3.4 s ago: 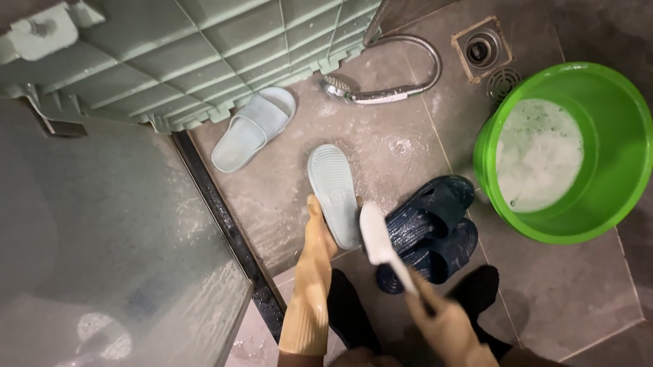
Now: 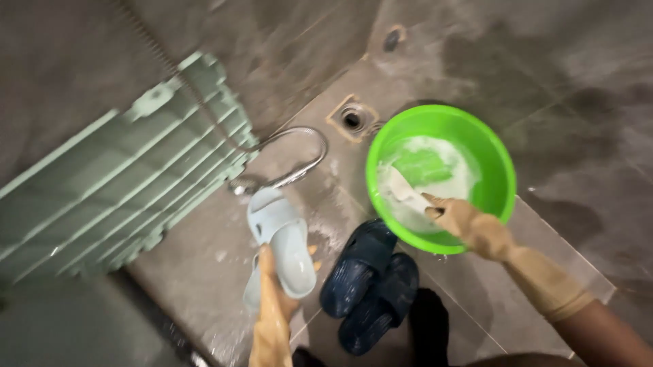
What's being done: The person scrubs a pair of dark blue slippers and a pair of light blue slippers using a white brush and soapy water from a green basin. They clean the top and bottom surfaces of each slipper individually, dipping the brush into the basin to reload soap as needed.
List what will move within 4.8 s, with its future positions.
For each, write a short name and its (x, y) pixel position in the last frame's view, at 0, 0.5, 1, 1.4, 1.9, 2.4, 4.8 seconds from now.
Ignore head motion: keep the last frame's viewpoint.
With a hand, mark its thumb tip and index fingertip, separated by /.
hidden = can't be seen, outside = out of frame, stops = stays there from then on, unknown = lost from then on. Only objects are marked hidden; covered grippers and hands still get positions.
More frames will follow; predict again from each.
white scrub brush: (410, 196) (388, 193) (304, 229) (300, 244) (301, 244) (306, 247) (314, 247)
light blue slipper: (283, 241) (274, 235) (275, 226) (265, 219) (267, 220) (261, 220) (246, 227)
left hand: (262, 248)/(299, 239) (251, 238)/(291, 224) (261, 235)/(285, 223) (285, 253)/(281, 233) (291, 244)/(277, 225) (253, 231)/(269, 219) (244, 249)/(237, 232)
right hand: (431, 210)/(425, 193) (419, 231)/(416, 206) (331, 259)/(330, 249) (338, 265)/(335, 253) (339, 264)/(333, 250) (354, 269)/(334, 244) (360, 275)/(347, 252)

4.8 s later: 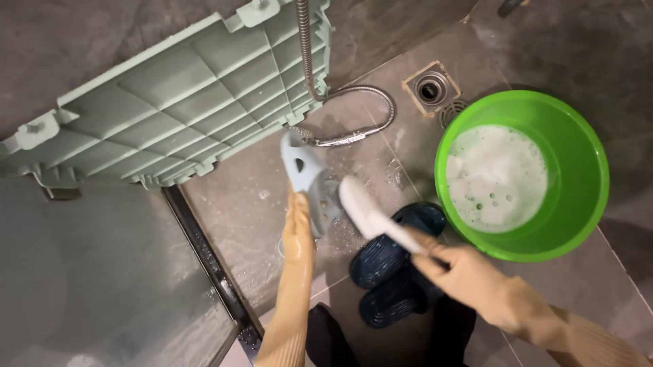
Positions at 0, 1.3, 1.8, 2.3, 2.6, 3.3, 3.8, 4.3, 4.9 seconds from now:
white scrub brush: (372, 219) (360, 219) (355, 216) (372, 188) (350, 227) (356, 238) (381, 211) (416, 200) (474, 187)
light blue slipper: (305, 180) (312, 189) (324, 188) (328, 199) (305, 189) (288, 192) (321, 213) (314, 219) (334, 244)
left hand: (294, 202)/(293, 183) (295, 205)/(316, 202) (313, 208)/(313, 196) (328, 199)/(326, 197) (301, 197)/(294, 200) (294, 203)/(290, 205) (321, 225)/(310, 210) (309, 232)/(302, 228) (302, 234)/(352, 234)
right hand: (417, 260)/(405, 233) (408, 262)/(398, 231) (395, 265)/(384, 235) (401, 263)/(392, 240) (386, 263)/(393, 262) (399, 273)/(387, 244) (411, 240)/(430, 248) (452, 250)/(449, 215) (491, 215)/(496, 195)

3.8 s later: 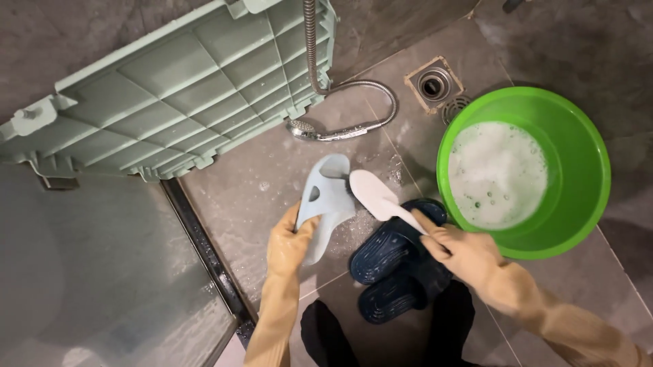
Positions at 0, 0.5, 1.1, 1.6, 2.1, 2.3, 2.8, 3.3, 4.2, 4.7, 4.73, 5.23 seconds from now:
white scrub brush: (385, 204) (421, 193) (479, 180) (478, 183) (518, 160) (509, 176) (491, 181) (439, 178) (365, 191) (385, 172) (379, 182) (376, 167)
light blue slipper: (323, 205) (316, 211) (337, 235) (358, 222) (362, 223) (353, 218) (349, 204) (355, 199) (351, 196) (362, 193) (358, 192) (355, 195)
left hand: (324, 217)/(313, 202) (311, 224)/(304, 220) (305, 225)/(355, 226) (360, 229)/(348, 217) (370, 226)/(345, 205) (374, 221)/(339, 204) (344, 210)/(341, 204) (356, 207)/(361, 201) (349, 183)/(362, 203) (362, 180)/(360, 198) (356, 184)/(352, 192) (346, 204)/(352, 208)
right hand: (415, 233)/(434, 241) (456, 243)/(454, 208) (496, 209)/(501, 189) (496, 209)/(497, 190) (545, 207)/(516, 201) (523, 205)/(527, 188) (499, 212)/(503, 201) (460, 227)/(463, 201) (394, 223)/(395, 219) (404, 205)/(406, 207) (401, 213)/(404, 215) (394, 211)/(397, 209)

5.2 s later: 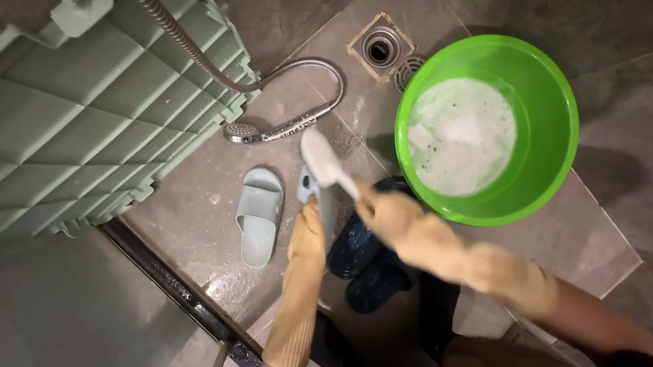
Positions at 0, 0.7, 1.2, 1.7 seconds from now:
white scrub brush: (329, 168) (328, 184) (316, 206) (322, 193)
light blue slipper: (316, 197) (317, 203) (311, 209) (306, 214)
left hand: (307, 211)/(318, 210) (297, 207)/(305, 198) (294, 202)/(302, 205) (287, 203)/(312, 200)
right hand: (356, 215)/(361, 208) (359, 214)/(354, 197) (356, 235)/(356, 216) (366, 221)/(365, 208)

